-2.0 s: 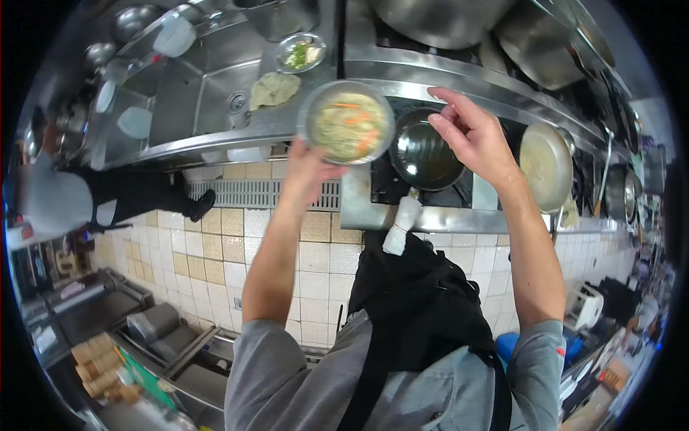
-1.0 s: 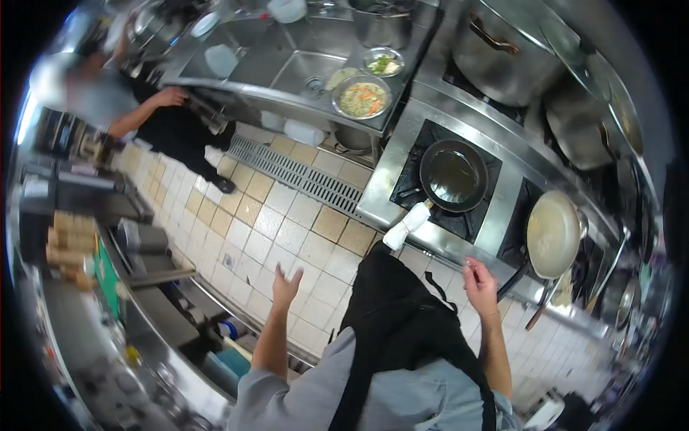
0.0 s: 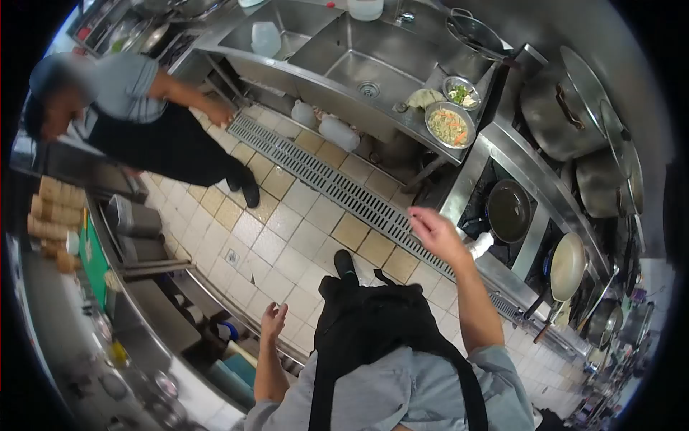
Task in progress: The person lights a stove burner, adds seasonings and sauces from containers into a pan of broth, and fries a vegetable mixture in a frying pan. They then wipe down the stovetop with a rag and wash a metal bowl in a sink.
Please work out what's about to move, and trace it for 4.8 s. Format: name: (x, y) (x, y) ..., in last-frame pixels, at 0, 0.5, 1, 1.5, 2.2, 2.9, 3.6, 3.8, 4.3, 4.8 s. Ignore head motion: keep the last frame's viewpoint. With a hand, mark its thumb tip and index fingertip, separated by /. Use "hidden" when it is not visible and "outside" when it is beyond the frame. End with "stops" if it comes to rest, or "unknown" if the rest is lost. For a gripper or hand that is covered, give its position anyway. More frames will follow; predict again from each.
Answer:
left hand: (285, 305)/(274, 303) (349, 105)/(340, 96) (407, 42)/(401, 45) (404, 22)/(407, 26) (408, 14)/(414, 26) (398, 16)/(403, 19) (409, 17)/(414, 24) (412, 13)/(412, 22) (404, 29)/(404, 34) (466, 127)/(470, 121)
right hand: (416, 223)/(415, 212) (476, 189)/(473, 183) (467, 133)/(466, 131) (414, 70)/(423, 73) (397, 21)/(399, 23) (394, 10)/(396, 13) (429, 72)/(438, 68) (434, 150)/(442, 156) (362, 260)/(365, 270) (337, 327)/(340, 330)

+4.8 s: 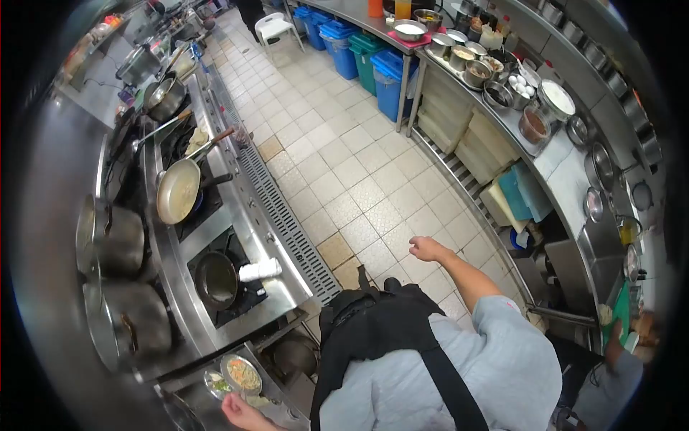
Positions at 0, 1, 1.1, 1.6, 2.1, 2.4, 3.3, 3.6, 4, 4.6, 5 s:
left hand: (231, 394)/(226, 394) (373, 58)/(372, 57) (400, 40)/(399, 41) outside outside outside outside outside outside outside outside
right hand: (411, 251)/(410, 244) (459, 224)/(463, 222) (466, 218)/(467, 218) (490, 165)/(491, 166) (475, 137)/(478, 143) (462, 150)/(465, 157) (469, 174)/(473, 175) (475, 154)/(476, 160) (462, 132)/(466, 138) stops

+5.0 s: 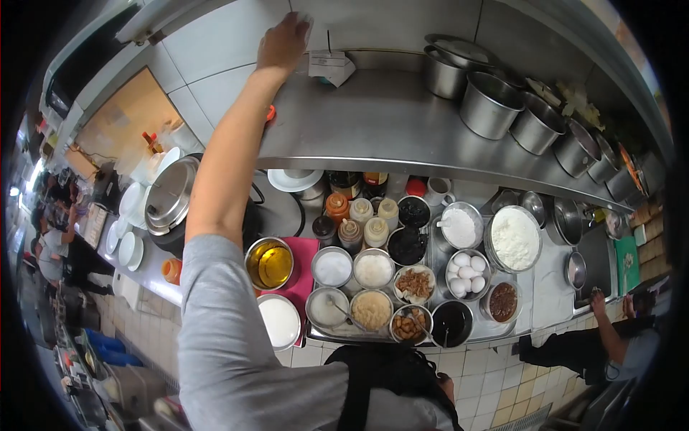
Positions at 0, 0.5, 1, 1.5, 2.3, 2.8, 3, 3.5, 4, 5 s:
white paper order slip: (304, 24) (331, 57) hidden hidden hidden hidden hidden hidden hidden hidden
dark sauce squeeze bottle with black cap: (324, 230) (324, 230) (324, 230) (324, 230) (258, 414) outside outside hidden hidden hidden
left hand: (307, 24)/(299, 18) (332, 44)/(339, 38) unknown

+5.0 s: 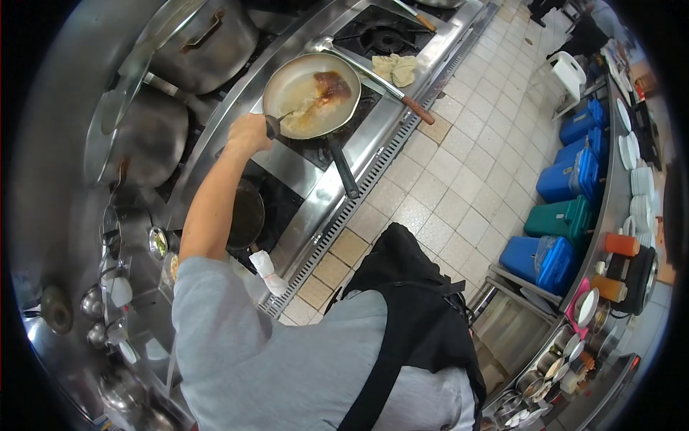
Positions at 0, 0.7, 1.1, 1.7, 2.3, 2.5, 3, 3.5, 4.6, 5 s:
dark sauce squeeze bottle with black cap: (253, 131) (344, 142) (600, 305) (606, 350) (587, 354) stops
brown sauce squeeze bottle with tan cap: (578, 367) (578, 367) (578, 367) (578, 367) (578, 367) (578, 367) (578, 367) (584, 375) (492, 182) (287, 116)
left hand: (264, 145)/(258, 133) (383, 137)/(374, 113) (601, 335)/(620, 312) (604, 368)/(614, 356) (589, 366)/(597, 359) (584, 373)/(592, 369) (574, 373)/(586, 363) (582, 381)/(592, 374) (518, 182)/(497, 146) (306, 129)/(284, 107)
right hand: (458, 334)/(461, 328) (476, 322)/(478, 318) (458, 368)/(459, 366) (455, 388)/(452, 387) (472, 382)/(470, 381) (470, 378)/(467, 378) (463, 375)/(459, 374) (477, 383)/(473, 382) (464, 361)/(464, 358) (478, 319)/(478, 315)

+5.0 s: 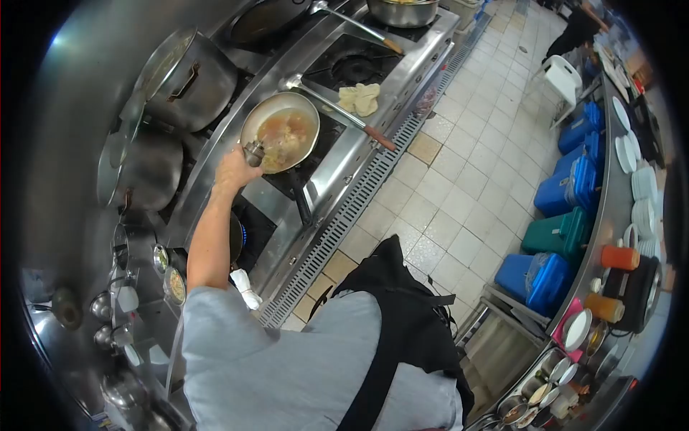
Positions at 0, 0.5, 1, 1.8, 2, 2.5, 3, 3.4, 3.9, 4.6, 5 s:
brown sauce squeeze bottle with tan cap: (243, 159) (231, 166) (232, 164) (231, 164) (230, 164) (230, 166) (228, 158) (287, 116) (573, 366) (582, 405) (571, 395)
left hand: (259, 170)/(242, 152) (242, 171)/(238, 159) (242, 169)/(238, 157) (239, 168)/(237, 160) (238, 168)/(238, 160) (236, 170)/(236, 163) (242, 163)/(234, 151) (287, 111)/(280, 77) (571, 389)/(596, 366) (577, 412)/(589, 410) (568, 402)/(577, 399)
right hand: (453, 341)/(455, 337) (455, 318)/(457, 314) (449, 321)/(451, 317) (440, 319)/(440, 314) (438, 317)/(438, 312) (436, 316)/(436, 311) (439, 312)/(443, 307) (449, 316)/(455, 311) (403, 389)/(405, 388) (409, 397)/(407, 396) (437, 406)/(439, 404)

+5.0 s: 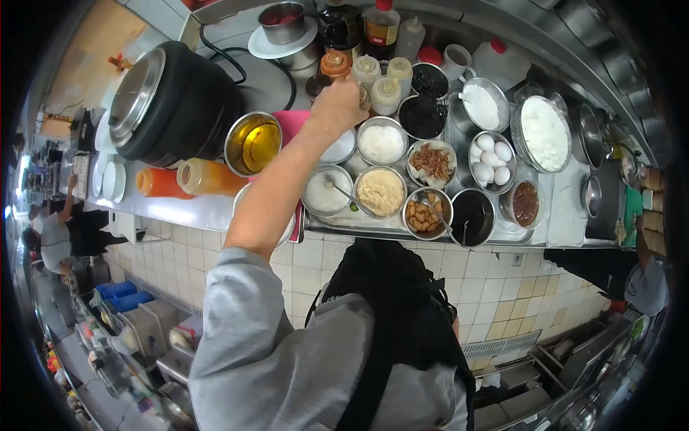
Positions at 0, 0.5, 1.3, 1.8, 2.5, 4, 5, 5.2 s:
orange sauce squeeze bottle: (335, 66) (338, 66) (275, 62) (358, 252) (272, 428) outside outside outside
left hand: (366, 111)/(352, 83) (337, 70)/(332, 47) (277, 59)/(256, 22) (357, 317)/(284, 260) outside outside outside outside
right hand: (443, 315)/(444, 307) (443, 318)/(446, 309) (492, 284)/(501, 269) (370, 314)/(353, 255) (370, 382)/(341, 359) (292, 387)/(278, 374) (317, 354)/(314, 341) (318, 357)/(313, 345)

